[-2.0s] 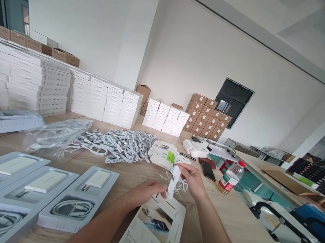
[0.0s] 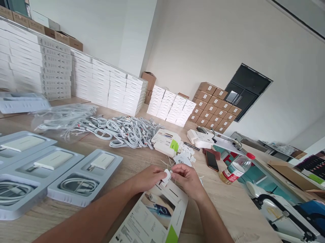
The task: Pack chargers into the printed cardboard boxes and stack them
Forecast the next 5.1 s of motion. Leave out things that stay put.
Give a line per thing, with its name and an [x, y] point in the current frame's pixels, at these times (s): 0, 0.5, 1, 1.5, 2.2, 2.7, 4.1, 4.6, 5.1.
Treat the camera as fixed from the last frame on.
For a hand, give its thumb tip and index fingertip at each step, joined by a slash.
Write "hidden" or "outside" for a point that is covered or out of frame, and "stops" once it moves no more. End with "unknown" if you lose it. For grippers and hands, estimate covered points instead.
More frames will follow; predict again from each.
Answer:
white and green printed box: [154, 216] [154, 215] [154, 214] [153, 212] [153, 208] [155, 207] [156, 202] [157, 200] [159, 199]
small white hang tab: [166, 178] [166, 175] [166, 175] [166, 176] [164, 168] [167, 167] hidden hidden hidden
left hand: [168, 174]/[160, 179] [167, 172]/[157, 176] [167, 171]/[158, 177] [166, 172]/[156, 176] [164, 166]/[156, 173] [167, 162]/[164, 177] [164, 167]/[164, 169] [166, 170]/[165, 166] [167, 169]/[165, 168]
right hand: [171, 174]/[171, 171] [173, 174]/[172, 174] [173, 174]/[171, 172] [172, 174]/[173, 176] [181, 172]/[181, 176] [176, 168]/[174, 167] [177, 175]/[171, 178] [173, 172]/[175, 158] [175, 171]/[175, 161]

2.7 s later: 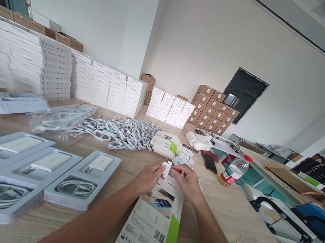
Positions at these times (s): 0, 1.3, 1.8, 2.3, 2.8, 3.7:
white and green printed box: [154, 211] [154, 205] [155, 203] [157, 202] [158, 202] [156, 187]
left hand: [166, 165]/[163, 179] [163, 169]/[163, 171] [165, 172]/[164, 168] [166, 171]/[164, 170] [167, 170]/[161, 171] unknown
right hand: [174, 170]/[172, 170] [176, 177]/[169, 181] [172, 174]/[174, 160] [173, 173]/[174, 164] [175, 171]/[176, 166] [177, 167]/[176, 164]

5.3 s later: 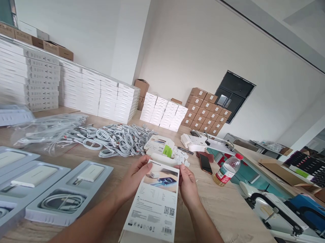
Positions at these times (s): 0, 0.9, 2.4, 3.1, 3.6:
white and green printed box: [155, 199] [151, 212] [150, 210] [153, 187] [157, 172]
left hand: [153, 161]/[153, 167] [161, 177]/[160, 181] [159, 174]/[160, 176] [150, 158]/[148, 164] [144, 158]/[147, 160]
right hand: [181, 165]/[173, 168] [173, 173]/[170, 173] [170, 174]/[167, 183] [174, 174]/[175, 165] [182, 165]/[180, 165]

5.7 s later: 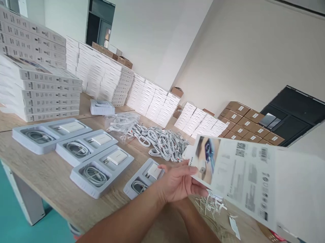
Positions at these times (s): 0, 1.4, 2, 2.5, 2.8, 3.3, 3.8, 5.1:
white and green printed box: [236, 174] [245, 174] [254, 187] [243, 200] [237, 209] [232, 213] [232, 213] [237, 208]
small white hang tab: [188, 153] [185, 160] [198, 198] [193, 221] [178, 225] hidden hidden [177, 220]
tray with charger and cable: [146, 180] [233, 168] hidden hidden hidden hidden hidden hidden
left hand: [196, 169]/[206, 167] [198, 173]/[195, 161] [197, 163]/[197, 158] [199, 166]/[192, 155] [199, 171]/[197, 161] [199, 180]/[201, 172] [197, 179]/[197, 166] [196, 168]/[193, 161]
right hand: [157, 170]/[155, 163] [227, 174]/[233, 169] [226, 173]/[226, 162] [215, 171]/[210, 171] [213, 172]/[208, 171] [211, 176]/[208, 181] [206, 180]/[205, 182] [210, 178]/[199, 168]

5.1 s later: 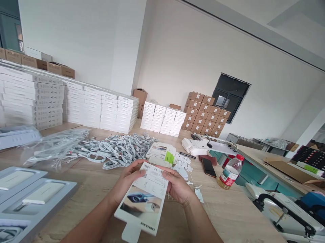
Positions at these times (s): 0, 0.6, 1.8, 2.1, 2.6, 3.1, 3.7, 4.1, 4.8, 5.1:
white and green printed box: [144, 198] [122, 198] outside outside outside outside hidden hidden hidden hidden
white and green printed box: [162, 153] [162, 153] [162, 153] [162, 153] [162, 155] [145, 187] [135, 218] [129, 230] [129, 231] [132, 225]
left hand: [148, 169]/[149, 162] [129, 224]/[133, 181] outside [122, 173]/[125, 167] [149, 169]/[149, 178] [142, 179]/[149, 165] [146, 191]/[151, 185] unknown
right hand: [163, 172]/[157, 166] [160, 176]/[155, 168] [137, 198]/[132, 199] [163, 174]/[162, 162] [167, 170]/[161, 168] [161, 178]/[156, 172] [159, 186]/[160, 184] [157, 196]/[159, 195] [156, 197]/[157, 199] [158, 198]/[157, 199]

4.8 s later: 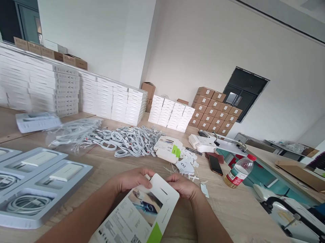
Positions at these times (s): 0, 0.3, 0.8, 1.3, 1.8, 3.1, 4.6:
white and green printed box: [140, 213] [142, 208] [143, 209] [138, 212] [140, 212] [146, 210] [135, 222]
left hand: [153, 188]/[159, 182] [153, 183]/[158, 175] [153, 184]/[159, 177] [150, 188]/[159, 185] [152, 188]/[160, 183] [160, 185]/[162, 182] [164, 182]/[163, 187]
right hand: [163, 186]/[162, 189] [164, 187]/[163, 188] [165, 180]/[164, 183] [162, 192]/[160, 191] [165, 180]/[166, 182] [189, 160]/[188, 161] [198, 176]/[192, 176]

